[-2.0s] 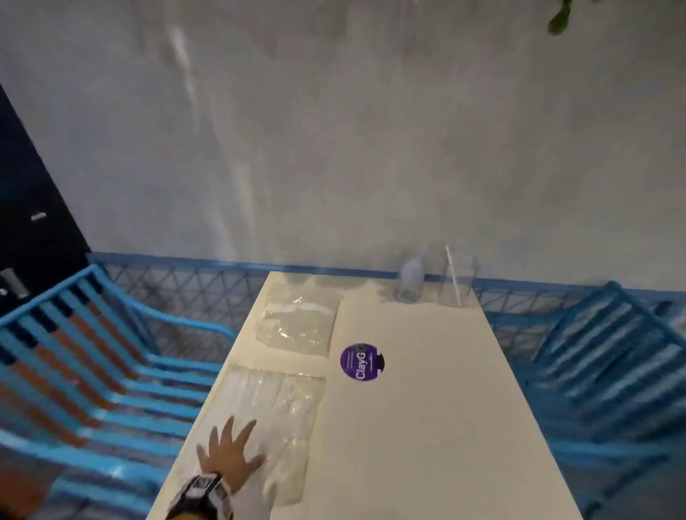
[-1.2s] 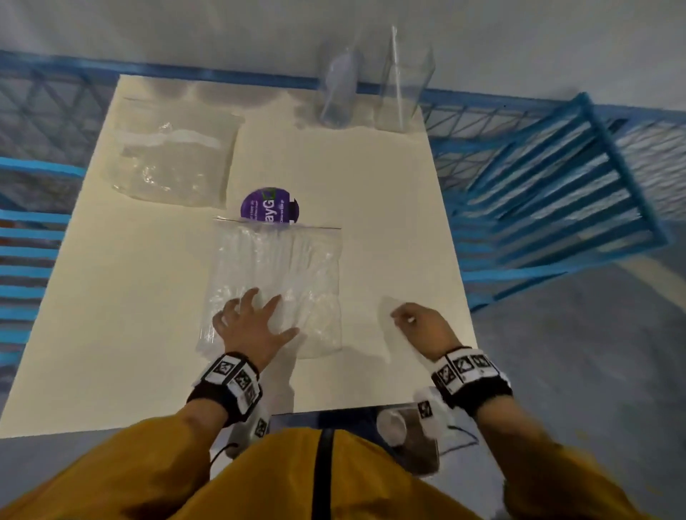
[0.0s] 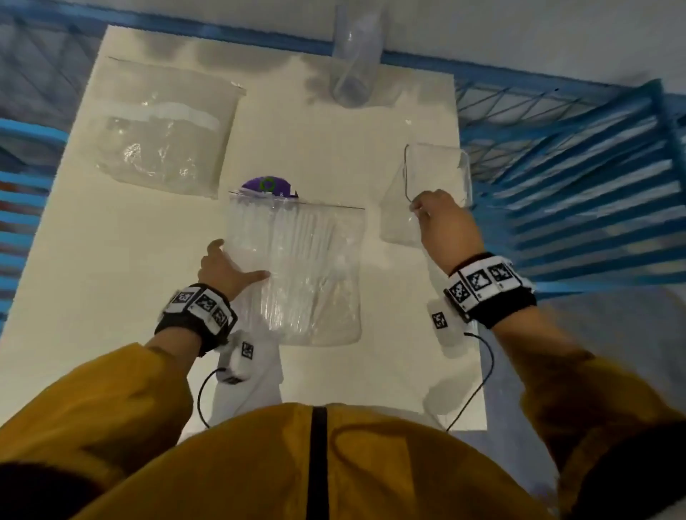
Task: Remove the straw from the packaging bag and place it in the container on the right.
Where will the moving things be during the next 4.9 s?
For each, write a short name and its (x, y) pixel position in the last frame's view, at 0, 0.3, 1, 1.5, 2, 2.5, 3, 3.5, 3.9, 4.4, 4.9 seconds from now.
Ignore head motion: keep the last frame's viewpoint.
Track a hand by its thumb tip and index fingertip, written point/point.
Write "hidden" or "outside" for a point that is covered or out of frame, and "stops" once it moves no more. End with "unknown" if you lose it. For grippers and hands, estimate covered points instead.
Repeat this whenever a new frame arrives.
plain clear zip bag: (297, 268) (283, 277) (224, 341) (176, 349) (179, 345) (172, 356) (172, 369) (189, 351) (176, 346) (186, 340) (192, 353)
square clear container: (427, 193) (413, 329) (418, 333) stops
left hand: (269, 274)/(219, 244) (262, 280)/(224, 260) (233, 376)/(211, 328) (175, 344)/(184, 329) (171, 350)/(184, 330) (164, 373)/(168, 345) (181, 366)/(178, 351) (171, 341)/(189, 327) (63, 342)/(99, 305) (199, 429)/(109, 294) (223, 404)/(126, 285)
right hand: (424, 209)/(416, 208) (402, 354)/(394, 344) (261, 307)/(250, 297) (188, 308)/(181, 303) (175, 334)/(185, 346) (178, 343)/(177, 362) (171, 346)/(182, 359) (198, 344)/(196, 365) (278, 340)/(227, 329) (217, 310)/(206, 308) (162, 302)/(188, 327)

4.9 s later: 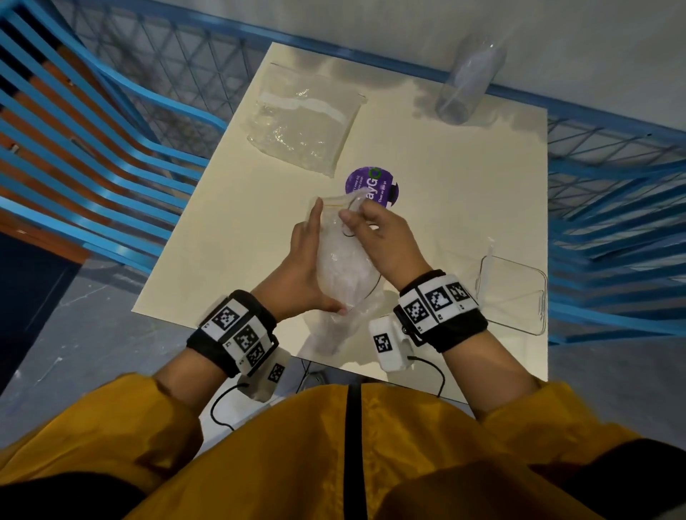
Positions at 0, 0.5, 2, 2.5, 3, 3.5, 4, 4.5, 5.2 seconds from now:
plain clear zip bag: (345, 257) (358, 275) (380, 278) (397, 293) (397, 298) (384, 328) (383, 310) (391, 306) (390, 322)
bundle of white wrapped straws: hidden (368, 270) (500, 208) (644, 243) (502, 277) stops
bundle of white wrapped straws: hidden hidden hidden hidden hidden (374, 275) (424, 240) outside (571, 264)
bundle of white wrapped straws: hidden hidden hidden hidden hidden hidden (354, 276) (367, 260) (363, 271)
left hand: (350, 309)/(311, 200) (370, 296)/(361, 251) (376, 275)/(351, 241) (387, 286)/(355, 252) (385, 289)/(355, 256) (375, 322)/(373, 292) (373, 313)/(355, 265) (384, 284)/(368, 261) (383, 297)/(360, 270)
right hand: (341, 211)/(354, 233) (369, 231)/(359, 242) (467, 199)/(472, 190) (622, 218)/(644, 212) (509, 299)/(600, 216) (364, 306)/(373, 252) (395, 250)/(401, 241) outside (544, 261)/(560, 245)

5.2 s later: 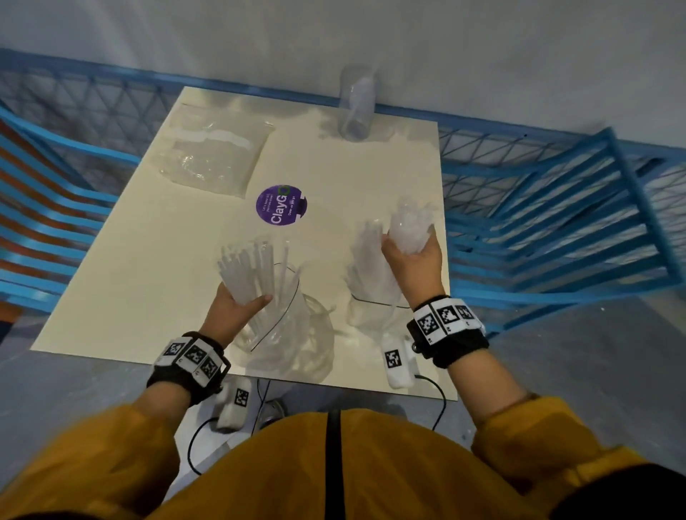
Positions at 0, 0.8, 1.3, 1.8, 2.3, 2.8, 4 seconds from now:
plain clear zip bag: (270, 314) (275, 316) (273, 318) (243, 337) (233, 306) (221, 256) (249, 261)
square clear container: (377, 295) (377, 295) (377, 295) (377, 295) (377, 295) (377, 295) (401, 289)
bundle of white wrapped straws: (252, 273) (260, 274) (257, 277) (247, 280) (270, 246) (415, 214) (417, 258)
left hand: (271, 294)/(253, 273) (272, 296)/(259, 280) (275, 306)/(248, 286) (274, 320)/(262, 276) (260, 333)/(232, 271) (291, 300)/(285, 256) (396, 313)/(396, 253)
right hand: (386, 237)/(395, 220) (477, 195)/(471, 210) (415, 233)/(410, 209) (218, 310)/(277, 217) (235, 255)/(237, 260) (385, 184)/(385, 204) (402, 267)/(429, 242)

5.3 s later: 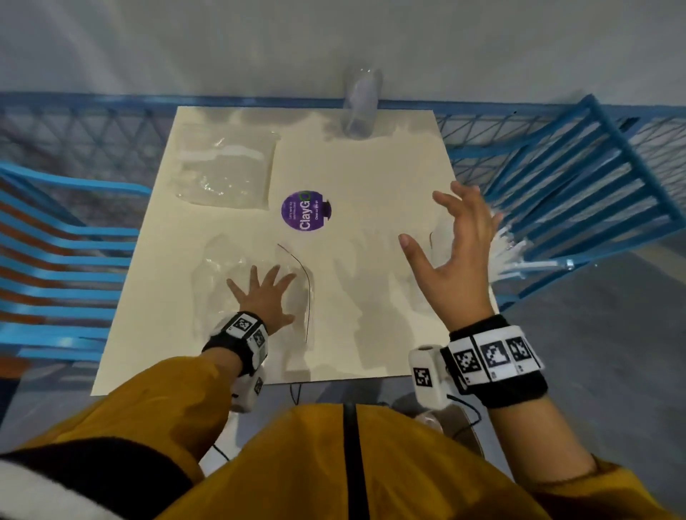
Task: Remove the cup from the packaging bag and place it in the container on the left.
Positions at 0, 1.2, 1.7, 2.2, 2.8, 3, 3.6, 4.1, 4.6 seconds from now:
plain clear zip bag: (249, 292) hidden (149, 332) stops
clear zip bag with white stripe: (225, 166) (223, 155) (248, 138) (289, 248) (327, 301) (330, 299) (299, 294) (275, 289) (281, 284)
round clear container: (361, 103) (357, 92) (367, 148) (370, 257) (378, 265) stops
left hand: (299, 314)/(293, 270) (270, 186)/(243, 165) (273, 162)/(247, 155) (319, 305)/(293, 280) (359, 369)/(310, 302) (342, 339)/(327, 280) (291, 294)/(291, 292) (190, 299)/(213, 273) (290, 344)/(231, 259)
right hand: (405, 233)/(434, 196) (348, 82)/(358, 78) (363, 149)/(366, 150) (359, 266)/(365, 267) (329, 277)/(330, 284) (323, 268)/(322, 274) (284, 290)/(305, 290) (360, 271)/(324, 268) (294, 319)/(302, 229)

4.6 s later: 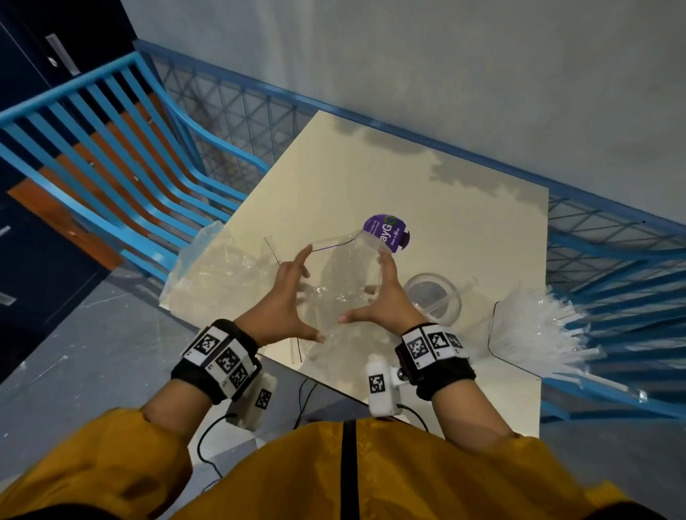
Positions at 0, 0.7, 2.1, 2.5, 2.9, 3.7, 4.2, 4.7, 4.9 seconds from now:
clear zip bag with white stripe: (341, 284) (323, 330) (348, 317) (339, 315) (341, 312) (336, 338) (344, 322) (342, 316) (350, 309)
bundle of clear wrapped straws: hidden (327, 310) (512, 247) (473, 262) (436, 286) stops
bundle of clear wrapped straws: hidden hidden hidden hidden hidden (339, 292) (372, 281) (473, 247) (526, 265)
left hand: (326, 339)/(310, 246) (339, 370)/(332, 320) (341, 352)/(313, 293) (341, 354)/(309, 296) (342, 354)/(308, 296) (345, 373)/(320, 317) (348, 330)/(325, 281) (340, 318)/(320, 278) (347, 294)/(322, 263)
right hand: (338, 319)/(378, 246) (320, 358)/(336, 304) (500, 219)/(522, 213) (454, 247)/(477, 234) (410, 286)/(476, 246) (321, 320)/(346, 280) (352, 287)/(365, 268) (461, 225)/(476, 203) (515, 236)/(551, 212)

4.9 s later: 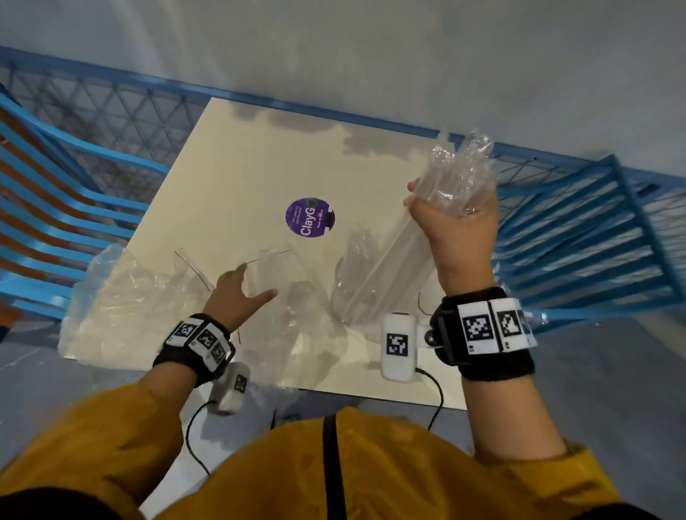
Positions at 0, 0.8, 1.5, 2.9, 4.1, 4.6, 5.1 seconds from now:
clear zip bag with white stripe: (281, 306) (263, 288) (263, 288) (263, 288) (274, 299) (278, 284) (277, 279)
round clear container: (359, 295) (366, 273) (371, 284) (367, 285) (369, 292) stops
bundle of clear wrapped straws: (423, 225) (410, 193) (434, 216) (378, 256) hidden hidden hidden
bundle of clear wrapped straws: hidden hidden hidden hidden (284, 261) (384, 188) (436, 251)
left hand: (276, 290)/(243, 265) (389, 270)/(376, 255) (377, 305)/(352, 250) (382, 308)/(358, 259) (270, 311)/(247, 273) (293, 312)/(220, 261) (380, 328)/(337, 253)
right hand: (407, 199)/(435, 169) (391, 171)/(437, 140) (423, 192)/(473, 174) (354, 254)/(386, 226) (252, 271)/(273, 256) (350, 171)/(363, 163) (411, 235)/(420, 225)

